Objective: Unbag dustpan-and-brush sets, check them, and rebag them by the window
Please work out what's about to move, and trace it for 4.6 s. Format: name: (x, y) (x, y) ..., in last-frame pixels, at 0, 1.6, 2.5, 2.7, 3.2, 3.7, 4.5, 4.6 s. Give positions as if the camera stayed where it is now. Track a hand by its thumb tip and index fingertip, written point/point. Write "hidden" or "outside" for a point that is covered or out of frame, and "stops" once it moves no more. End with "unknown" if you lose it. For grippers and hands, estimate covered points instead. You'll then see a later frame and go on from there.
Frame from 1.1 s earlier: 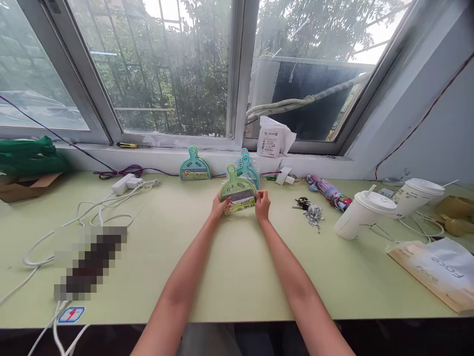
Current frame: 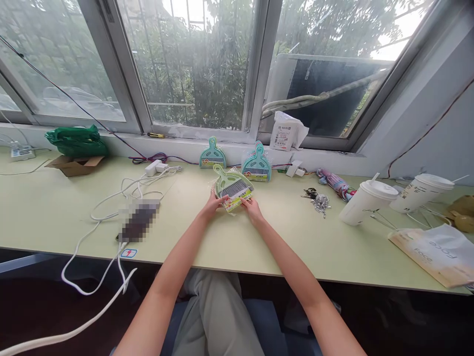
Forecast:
green dustpan: (233, 189) (266, 192) (231, 200) (231, 201) (235, 213) (243, 215) (227, 206) (227, 206)
green hand brush: (231, 186) (263, 189) (230, 199) (231, 201) (235, 211) (242, 214) (276, 212) (276, 212)
colorful label card: (238, 199) (269, 197) (309, 206) stops
clear plastic bag: (234, 195) (170, 179) (183, 184) stops
left hand: (229, 196)/(221, 184) (196, 183)/(198, 184) (222, 191)/(223, 195) (222, 192)/(223, 196) (232, 195)/(232, 203) (238, 195)/(239, 204) (214, 194)/(213, 199) (215, 195)/(213, 201)
right hand: (242, 197)/(243, 197) (267, 196)/(270, 195) (309, 196)/(294, 197) (287, 191)/(281, 195) (242, 199)/(242, 197) (248, 194)/(245, 203) (271, 202)/(273, 205) (271, 204)/(274, 205)

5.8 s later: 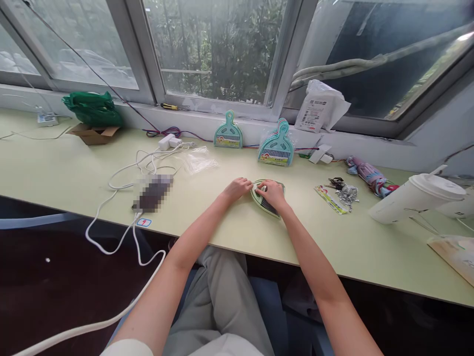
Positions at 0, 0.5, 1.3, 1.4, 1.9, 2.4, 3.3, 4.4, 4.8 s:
green dustpan: (265, 196) (268, 190) (240, 171) (242, 171) (240, 171) (243, 171) (252, 175) (264, 172) (264, 176)
green hand brush: (265, 197) (268, 188) (240, 170) (242, 170) (240, 170) (242, 170) (251, 173) (263, 170) (262, 174)
colorful label card: (333, 200) (333, 200) (274, 184) (274, 184) (274, 188) (270, 184) (258, 183) (271, 178) (271, 180)
clear plastic bag: (199, 160) (199, 160) (199, 160) (199, 160) (199, 160) (199, 160) (199, 160) (235, 179) (226, 173)
left hand: (247, 189)/(252, 191) (255, 181)/(254, 169) (233, 173)/(233, 171) (233, 173)/(233, 171) (232, 172)/(232, 169) (236, 173)/(235, 170) (252, 185)/(249, 173) (232, 181)/(229, 180) (219, 176)/(226, 176)
right hand: (257, 188)/(258, 190) (266, 180)/(270, 180) (268, 187)/(269, 181) (269, 187)/(270, 182) (268, 187)/(266, 184) (271, 181)/(270, 179) (253, 185)/(262, 173) (269, 182)/(273, 179) (268, 183)/(272, 180)

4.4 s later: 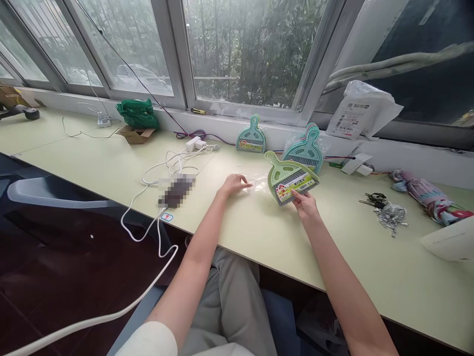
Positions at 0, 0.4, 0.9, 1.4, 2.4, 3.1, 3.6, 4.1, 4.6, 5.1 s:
green dustpan: (287, 179) (287, 183) (289, 185) (282, 190) (283, 177) (288, 173) (293, 171) (285, 169) (272, 179) (280, 180)
green hand brush: (286, 177) (285, 181) (287, 183) (280, 188) (281, 174) (286, 171) (292, 168) (284, 167) (272, 177) (281, 178)
colorful label card: (295, 186) (294, 188) (296, 189) (290, 193) (289, 183) (297, 181) (301, 178) (291, 178) (272, 187) (279, 191)
clear plastic bag: (256, 184) (247, 177) (255, 187) (237, 175) (257, 156) (279, 171) (289, 173) (285, 172) (270, 178) (280, 182)
left hand: (251, 185)/(249, 184) (239, 179)/(246, 180) (251, 183)/(255, 183) (243, 185)/(250, 177) (254, 168)/(246, 161) (285, 191)/(283, 177) (289, 194)/(292, 187) (276, 185)/(271, 177) (262, 187)/(266, 184) (269, 186)/(266, 175)
right hand: (292, 190)/(297, 187) (291, 192)/(296, 188) (294, 192)/(297, 189) (289, 196)/(292, 192) (286, 188)/(291, 184) (289, 185)/(294, 182) (295, 183)/(300, 181) (290, 183)/(290, 185) (290, 189)/(285, 186) (289, 191)/(293, 185)

